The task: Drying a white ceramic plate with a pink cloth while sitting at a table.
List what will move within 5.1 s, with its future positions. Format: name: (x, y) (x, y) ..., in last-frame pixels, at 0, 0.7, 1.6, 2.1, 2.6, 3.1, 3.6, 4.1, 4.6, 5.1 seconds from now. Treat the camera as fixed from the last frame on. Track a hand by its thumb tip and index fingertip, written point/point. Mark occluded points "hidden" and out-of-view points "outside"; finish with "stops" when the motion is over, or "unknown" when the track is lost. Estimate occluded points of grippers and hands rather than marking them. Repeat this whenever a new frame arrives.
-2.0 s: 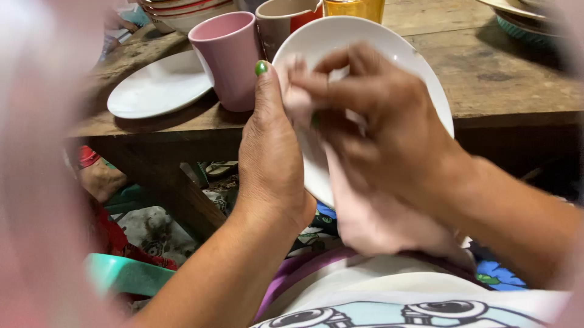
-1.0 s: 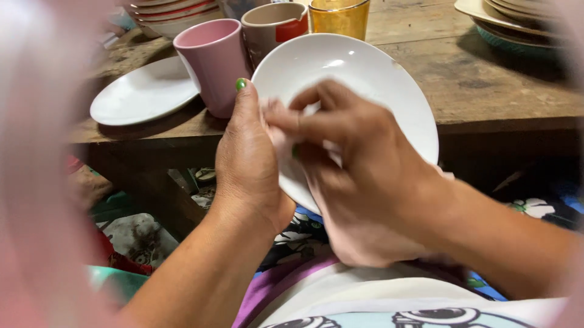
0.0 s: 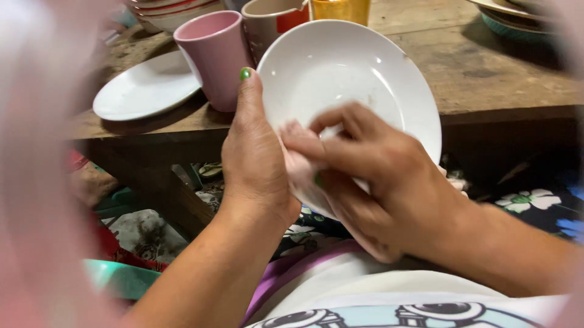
white ceramic plate: (349, 120) (345, 128) (353, 125) (354, 130) (354, 129) (359, 128) (362, 129) (361, 130) (353, 132) (350, 125)
pink cloth: (315, 187) (342, 167) (332, 166) (356, 218) (353, 225) (353, 222) (353, 228) (355, 228) (398, 181) (428, 210)
left hand: (245, 77)/(285, 79) (238, 81)/(277, 83) (247, 75)/(293, 79) (247, 81)/(311, 92) (248, 86)/(290, 88) (250, 90)/(290, 92) (252, 86)/(307, 86) (252, 86)/(294, 87) (243, 86)/(289, 81) (250, 89)/(283, 95)
right hand: (336, 177)/(288, 139) (362, 192)/(324, 148) (341, 197)/(316, 151) (312, 135)/(270, 99) (308, 140)/(269, 103) (312, 140)/(273, 105) (309, 141)/(274, 102) (307, 145)/(271, 108) (325, 91)/(315, 55) (409, 169)/(389, 138)

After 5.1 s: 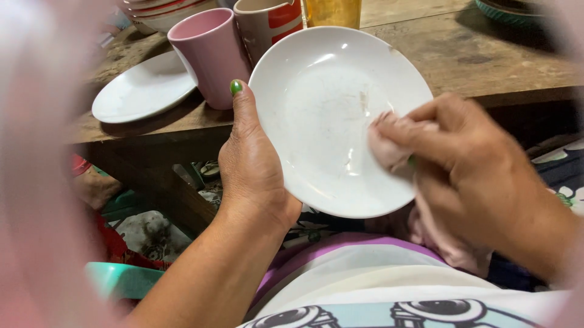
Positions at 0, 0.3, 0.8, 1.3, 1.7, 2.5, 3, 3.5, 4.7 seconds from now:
white ceramic plate: (341, 122) (345, 127) (340, 122) (342, 123) (345, 122) (346, 124) (353, 124) (339, 124) (353, 132)
pink cloth: (422, 205) (309, 188) (393, 165) (372, 168) (386, 194) (409, 185) (365, 221) (430, 199) (379, 220)
left hand: (239, 89)/(275, 94) (235, 101)/(282, 106) (250, 85)/(302, 97) (240, 89)/(281, 92) (248, 80)/(298, 85) (250, 85)/(293, 90) (247, 92)/(292, 92) (238, 82)/(277, 80) (247, 86)/(286, 87)
right hand: (402, 164)/(380, 134) (315, 192)/(277, 152) (324, 51)/(304, 16) (371, 181)/(350, 148) (338, 107)/(315, 80) (354, 96)/(334, 68) (309, 145)/(273, 101) (378, 133)/(363, 104) (295, 131)/(265, 99)

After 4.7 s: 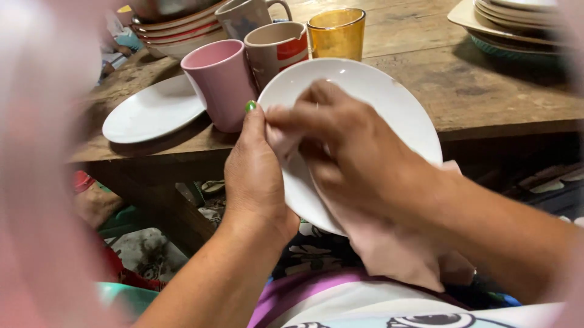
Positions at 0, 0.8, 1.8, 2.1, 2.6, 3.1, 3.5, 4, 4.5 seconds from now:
pink cloth: (374, 232) (346, 207) (431, 215) (320, 201) (382, 205) (427, 219) (305, 176) (390, 192) (452, 206)
left hand: (251, 107)/(288, 107) (250, 99)/(287, 100) (251, 95)/(291, 96) (251, 98)/(286, 101) (264, 101)/(300, 86) (255, 103)/(287, 101) (242, 92)/(302, 91) (281, 86)/(329, 88) (274, 106)/(308, 107)
right hand: (296, 148)/(267, 119) (376, 216)/(324, 189) (396, 167)/(385, 146) (340, 217)/(303, 184) (303, 94)/(295, 71) (414, 156)/(379, 135) (298, 193)/(283, 155) (345, 72)/(325, 42) (441, 119)/(428, 86)

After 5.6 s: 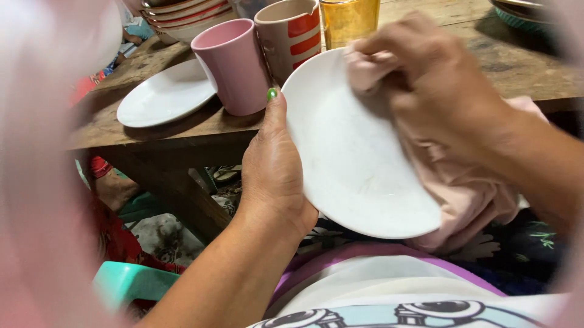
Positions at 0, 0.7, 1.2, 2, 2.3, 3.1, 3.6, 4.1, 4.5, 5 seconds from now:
white ceramic plate: (370, 142) (375, 143) (362, 126) (380, 104) (382, 142) (389, 157) (390, 149) (392, 151) (409, 154) (408, 151)
pink cloth: (452, 178) (387, 202) (441, 174) (494, 176) (439, 156) (420, 198) (446, 188) (468, 182) (481, 175) (472, 174)
left hand: (273, 95)/(310, 91) (271, 91)/(308, 92) (239, 75)/(324, 76) (360, 108)/(367, 83) (380, 133)/(388, 106) (407, 173)/(416, 143) (403, 170)/(414, 132) (402, 178)/(412, 142) (439, 210)/(441, 167) (419, 184)/(428, 153)
right hand: (383, 89)/(366, 53) (394, 241)/(370, 184) (382, 191)/(355, 135) (518, 43)/(509, 32) (447, 71)/(415, 36) (380, 80)/(363, 40) (433, 53)/(417, 16) (456, 40)/(431, 52) (462, 23)/(439, 57) (466, 25)/(449, 58)

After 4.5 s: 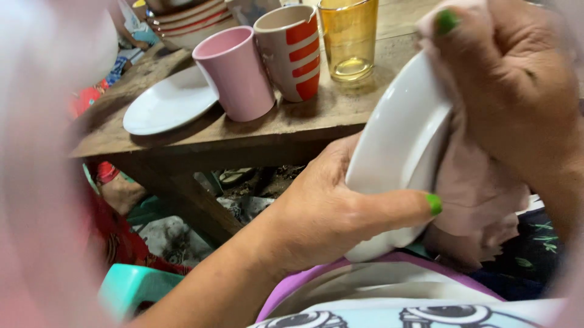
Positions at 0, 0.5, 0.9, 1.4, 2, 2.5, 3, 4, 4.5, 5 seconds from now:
white ceramic plate: (403, 153) (402, 150) (390, 161) (373, 153) (362, 169) (372, 153) (356, 133) (366, 162) (351, 132) (336, 120)
pink cloth: (474, 173) (466, 172) (465, 169) (449, 175) (427, 182) (467, 182) (426, 173) (400, 194) (467, 167) (351, 148)
left hand: (432, 208)/(435, 165) (412, 182)/(422, 151) (408, 210)/(428, 166) (373, 146)/(398, 138) (386, 141)/(403, 130) (270, 95)/(342, 76) (222, 72)/(328, 64) (226, 40)/(354, 48) (184, 83)/(332, 50) (175, 55)/(318, 39)
right hand: (453, 22)/(433, 56) (457, 24)/(442, 57) (406, 39)/(407, 54) (429, 13)/(406, 34) (354, 63)/(357, 70) (437, 58)/(406, 73) (428, 183)/(428, 83) (317, 94)/(305, 30) (434, 29)/(410, 50) (338, 180)/(332, 85)

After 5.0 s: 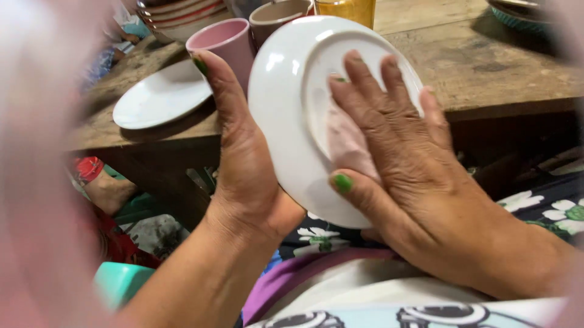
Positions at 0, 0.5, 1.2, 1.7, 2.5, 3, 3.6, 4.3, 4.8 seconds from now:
white ceramic plate: (339, 122) (351, 130) (366, 136) (355, 146) (356, 135) (320, 132) (314, 110) (335, 134) (365, 164)
pink cloth: (354, 150) (436, 184) (406, 243) (449, 177) (381, 235) (399, 171) (422, 188) (359, 211) (381, 266)
left hand: (178, 54)/(321, 40) (206, 46)/(343, 36) (203, 53)/(316, 36) (201, 59)/(356, 50) (208, 75)/(311, 61) (152, 34)/(303, 17) (186, 87)/(267, 59) (175, 77)/(296, 40) (247, 113)/(322, 113)
right hand: (341, 182)/(336, 87) (355, 63)/(346, 9) (288, 147)/(252, 61) (392, 42)/outside (291, 162)/(248, 73) (321, 6)/(314, 6) (422, 87)/(439, 7) (263, 132)/(232, 46) (297, 211)/(264, 171)

